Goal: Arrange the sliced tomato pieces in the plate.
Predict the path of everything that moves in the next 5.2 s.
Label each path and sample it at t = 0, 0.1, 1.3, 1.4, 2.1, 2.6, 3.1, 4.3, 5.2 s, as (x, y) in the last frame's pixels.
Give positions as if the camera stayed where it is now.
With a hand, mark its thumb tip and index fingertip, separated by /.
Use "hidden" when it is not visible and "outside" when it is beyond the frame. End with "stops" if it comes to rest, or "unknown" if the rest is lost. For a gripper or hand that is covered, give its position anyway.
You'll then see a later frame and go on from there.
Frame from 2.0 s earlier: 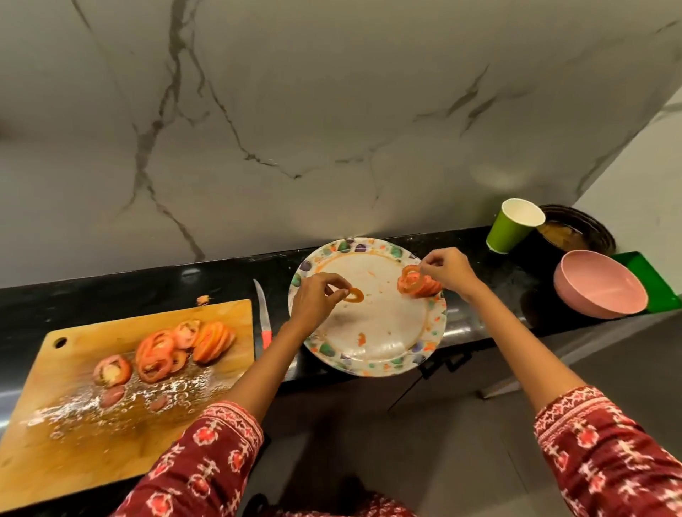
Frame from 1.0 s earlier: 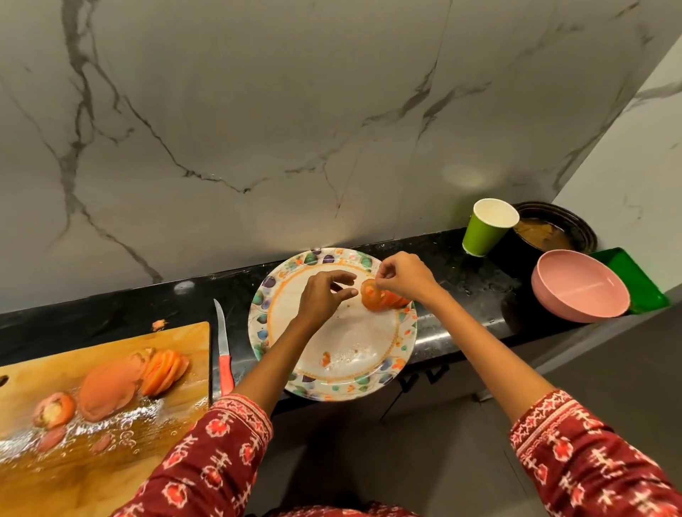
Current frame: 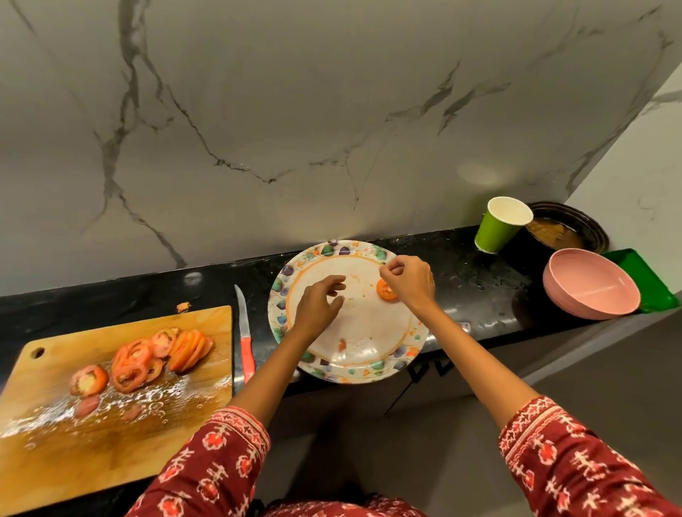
pulpy tomato slice: hidden hidden (178, 354) (177, 354) (106, 371) (78, 361) (80, 355) (308, 302) (367, 293)
thin tomato slice: hidden hidden hidden hidden (140, 381) (140, 381) (151, 371) (382, 277) (388, 292)
left hand: (341, 296)/(341, 276) (309, 295)/(313, 277) (51, 389)/(55, 365) (55, 388)/(60, 364) (92, 372)/(100, 357) (67, 373)/(66, 377) (66, 369)/(69, 366) (292, 309)/(295, 302) (357, 291)/(360, 288)
right hand: (383, 268)/(385, 275) (355, 273)/(358, 279) (183, 352)/(196, 331) (184, 350)/(193, 340) (108, 366)/(97, 348) (137, 341)/(131, 332) (156, 364)/(153, 351) (386, 280)/(388, 278) (373, 280)/(373, 273)

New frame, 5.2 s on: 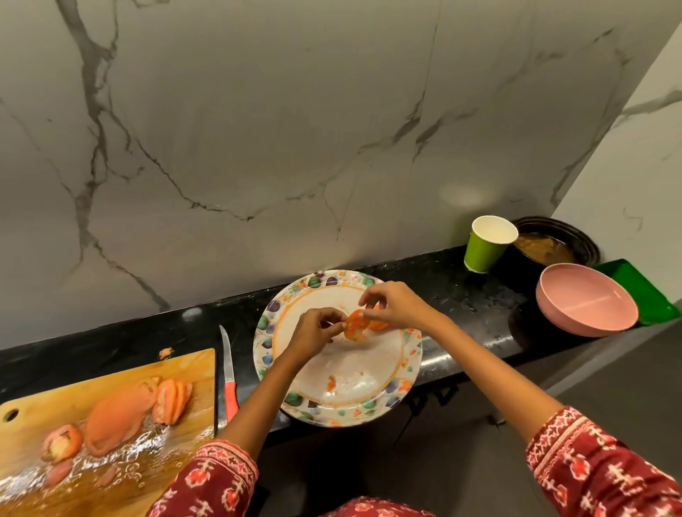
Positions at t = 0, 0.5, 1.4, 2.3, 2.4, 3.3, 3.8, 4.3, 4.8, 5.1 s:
pulpy tomato slice: (356, 325) (368, 318) (364, 325) (366, 317) (367, 316) (369, 318) (363, 319) (360, 321) stops
left hand: (345, 323)/(348, 320) (355, 314)/(357, 313) (356, 312)/(358, 304) (364, 328)/(358, 301) (365, 327)/(358, 300) (363, 330)/(356, 302) (356, 332)/(349, 302) (312, 331)/(308, 310) (104, 413)/(107, 391) (45, 440)/(54, 418)
right hand: (360, 312)/(360, 303) (372, 317)/(368, 301) (385, 307)/(383, 308) (377, 316)/(382, 308) (379, 307)/(378, 303) (379, 325)/(370, 297) (380, 324)/(377, 285) (345, 323)/(343, 300) (214, 366)/(212, 349) (162, 393)/(175, 367)

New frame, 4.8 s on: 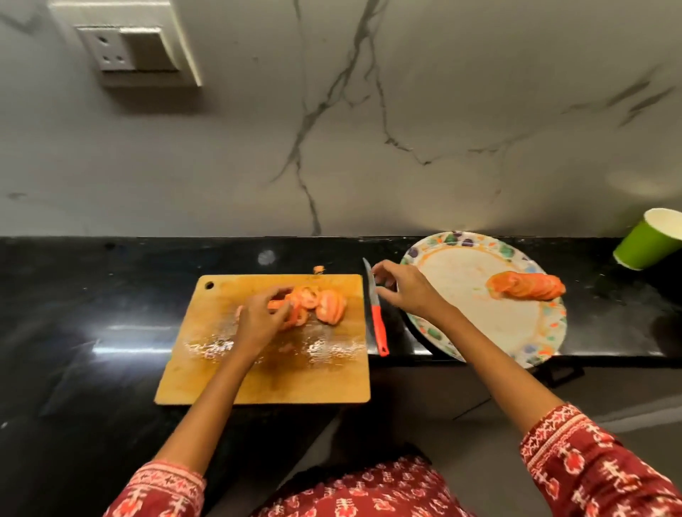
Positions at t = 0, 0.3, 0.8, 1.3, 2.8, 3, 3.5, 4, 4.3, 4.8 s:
torn tomato slice: hidden (329, 302) (300, 293) (259, 294) (426, 269) (441, 270) (467, 279) (499, 276) (496, 283) (497, 285)
round tomato slice: hidden hidden hidden hidden (493, 279) (501, 283) (499, 287) (513, 283) hidden hidden
left hand: (290, 300)/(290, 284) (250, 308)/(255, 293) (256, 294)/(259, 279) (253, 298)/(253, 285) (411, 275)/(415, 271) (428, 275)/(431, 271) (454, 281)/(456, 278) (480, 266)/(482, 259) (480, 286)/(480, 278) (462, 286)/(462, 275)
right hand: (374, 288)/(371, 273) (324, 299)/(331, 282) (304, 290)/(302, 276) (259, 291)/(258, 271) (494, 272)/(494, 269) (504, 272)/(505, 270) (509, 269)/(515, 269) (507, 263)/(506, 261) (501, 269)/(502, 267) (507, 261)/(509, 262)

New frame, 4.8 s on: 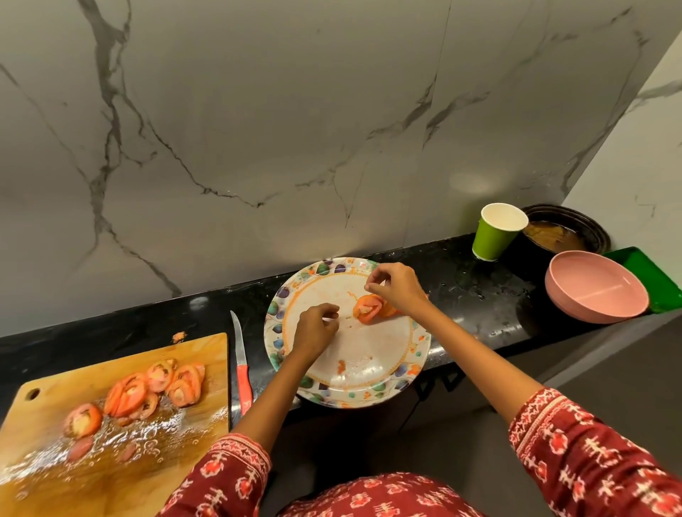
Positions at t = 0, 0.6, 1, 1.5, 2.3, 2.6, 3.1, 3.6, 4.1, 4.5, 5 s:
broken tomato ring: hidden hidden (182, 387) (176, 382) (147, 381) (145, 383) (161, 375) (266, 331) (356, 303) (367, 309) (366, 306)
left hand: (333, 318)/(334, 306) (168, 366)/(171, 347) (92, 418)/(96, 396) (105, 403)/(109, 381) (105, 409)/(109, 395) (106, 405)/(113, 392) (127, 390)/(131, 383) (241, 344)/(244, 339) (335, 308)/(339, 307) (352, 305)/(352, 306) (357, 302)/(364, 291)
right hand: (366, 285)/(369, 285) (226, 342)/(222, 335) (181, 388)/(194, 371) (168, 369)/(175, 359) (174, 381)/(176, 359) (179, 397)/(180, 384) (186, 379)/(194, 374) (281, 339)/(283, 340) (367, 317)/(366, 320) (367, 320)/(367, 321) (367, 320)/(360, 319)

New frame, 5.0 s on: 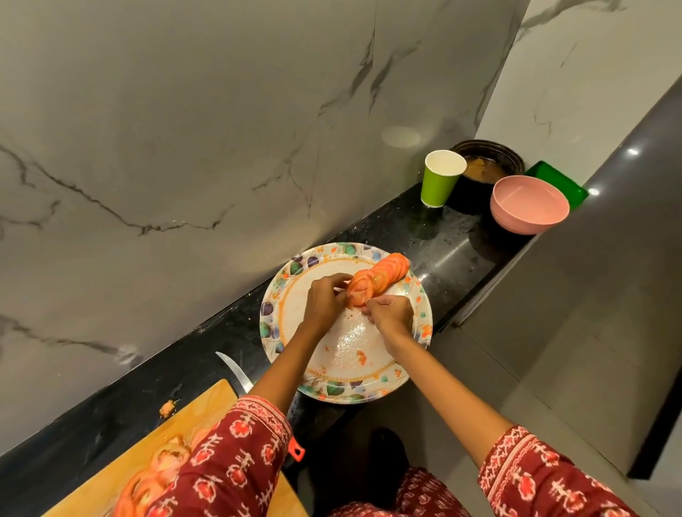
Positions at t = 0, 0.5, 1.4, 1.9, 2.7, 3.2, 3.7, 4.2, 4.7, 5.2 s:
left hand: (349, 289)/(350, 275) (352, 290)/(343, 273) (374, 295)/(351, 258) (365, 293)/(346, 266) (362, 294)/(342, 268) (364, 296)/(346, 273) (359, 295)/(346, 268) (365, 302)/(345, 266) (354, 296)/(351, 273) (356, 304)/(347, 276)
right hand: (367, 302)/(362, 305) (372, 298)/(366, 309) (375, 289)/(355, 248) (367, 292)/(349, 253) (361, 295)/(344, 252) (365, 293)/(345, 251) (360, 287)/(343, 250) (363, 291)/(343, 257) (364, 287)/(348, 257) (369, 282)/(353, 251)

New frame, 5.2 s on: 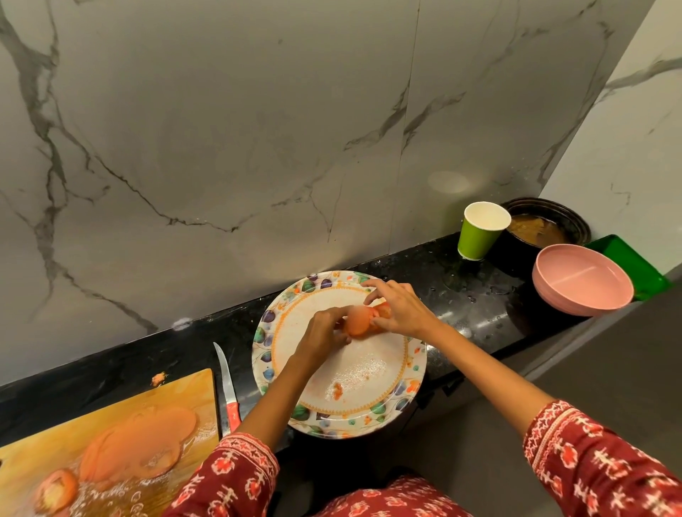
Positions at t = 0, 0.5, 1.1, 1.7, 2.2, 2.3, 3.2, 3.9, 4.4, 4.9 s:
hollow tomato ring: (155, 458) (155, 458) (155, 458) (155, 458) (155, 458) (153, 459) (141, 463) outside (18, 464) (199, 387)
red tomato ring slice: hidden hidden hidden hidden hidden hidden (90, 469) (100, 453) (104, 426) (310, 350)
left hand: (351, 336)/(351, 306) (363, 336)/(352, 304) (355, 333)/(355, 304) (363, 338)/(349, 304) (280, 350)/(278, 326) (241, 368)/(239, 342) (67, 481)/(66, 455) outside (8, 463)/(8, 454) (193, 378)/(196, 374)
right hand: (369, 318)/(361, 283) (369, 324)/(364, 286) (368, 318)/(364, 287) (369, 312)/(371, 282) (307, 326)/(309, 308) (280, 343)/(281, 325) (144, 453)/(139, 446) (82, 454)/(88, 432) (97, 424)/(100, 425) (314, 343)/(314, 346)

